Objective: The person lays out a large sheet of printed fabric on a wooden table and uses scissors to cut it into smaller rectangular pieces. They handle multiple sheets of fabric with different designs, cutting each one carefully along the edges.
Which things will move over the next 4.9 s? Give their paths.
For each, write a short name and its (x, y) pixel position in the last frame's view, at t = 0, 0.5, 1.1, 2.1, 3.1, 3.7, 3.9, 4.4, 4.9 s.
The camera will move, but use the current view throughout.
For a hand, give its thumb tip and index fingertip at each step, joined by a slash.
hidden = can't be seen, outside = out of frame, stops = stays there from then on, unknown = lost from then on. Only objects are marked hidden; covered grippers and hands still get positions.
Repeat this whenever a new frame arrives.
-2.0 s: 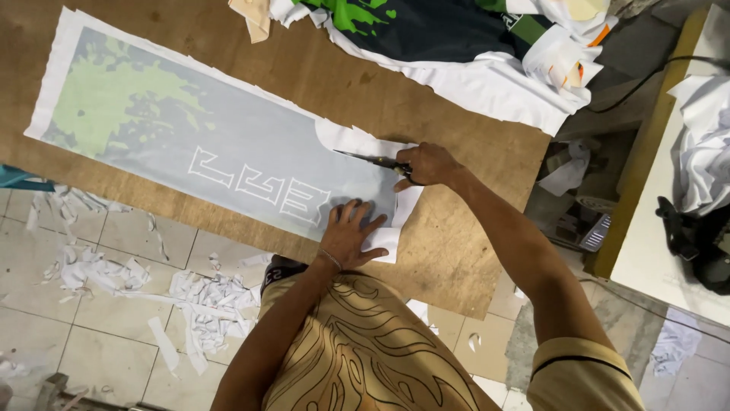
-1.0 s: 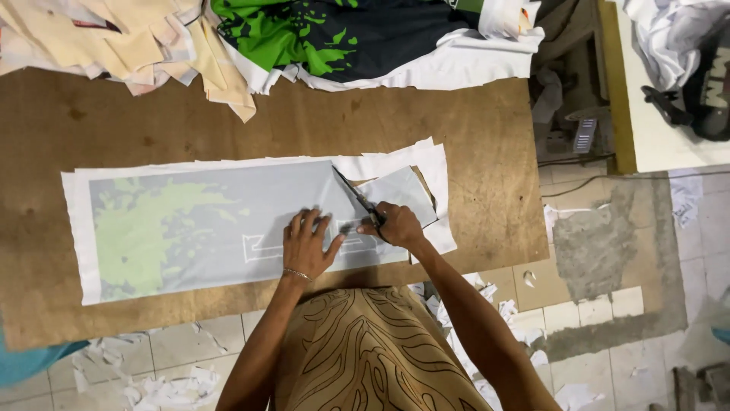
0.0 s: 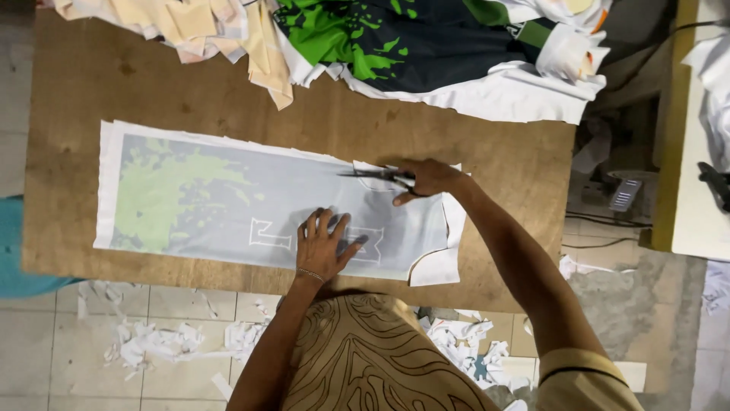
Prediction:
black-handled scissors: (386, 175) (378, 170) (358, 165) (310, 161) (264, 153) (225, 150) (204, 146) (185, 143) (168, 143)
left hand: (357, 245)/(346, 216) (359, 244)/(346, 214) (354, 249)/(344, 218) (261, 206)/(223, 170) (230, 208)/(203, 180) (227, 208)/(208, 181) (225, 208)/(210, 181) (223, 208)/(207, 180) (224, 209)/(204, 180)
right hand: (389, 206)/(398, 175) (384, 196)/(393, 173) (365, 195)/(372, 166) (316, 192)/(326, 166) (269, 180)/(277, 151) (230, 180)/(245, 150) (214, 171)/(222, 146) (193, 169)/(202, 145) (179, 168)/(188, 147)

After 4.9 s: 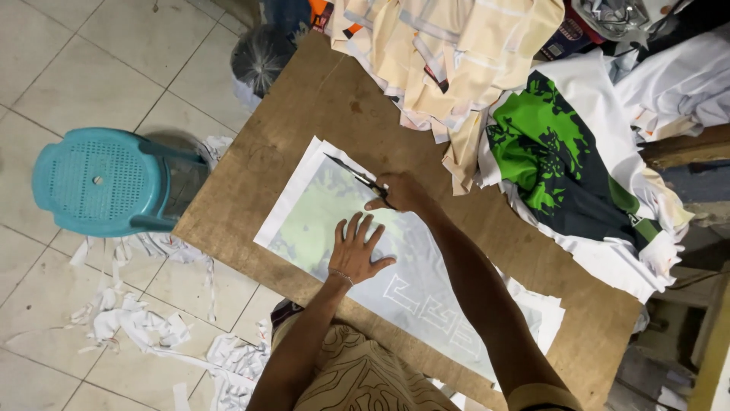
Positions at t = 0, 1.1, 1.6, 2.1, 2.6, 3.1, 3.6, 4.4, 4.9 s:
black-handled scissors: (367, 183) (253, 297) (247, 279) (252, 263) (264, 245) (278, 222) (295, 203) (459, 390) outside
grey and green printed fabric panel: (397, 260) (397, 260) (397, 260) (397, 260) (397, 260) (397, 260) (397, 260) (397, 260) (454, 295)
long white fabric strip: hidden (367, 178) (367, 178) (367, 178) (367, 178) (367, 178) (367, 178) (585, 388) hidden
left hand: (396, 261)/(383, 227) (257, 240)/(262, 208) (254, 243)/(259, 209) (252, 244)/(258, 209) (252, 248)/(261, 208) (239, 244)/(260, 208) (253, 249)/(255, 210) (268, 246)/(268, 207) (370, 231)/(372, 219)
right hand: (368, 208)/(378, 192) (225, 320)/(237, 317) (222, 281)/(235, 291) (220, 268)/(237, 283) (244, 249)/(249, 259) (263, 225)/(264, 239) (285, 200)/(279, 218) (466, 398)/(465, 391) outside

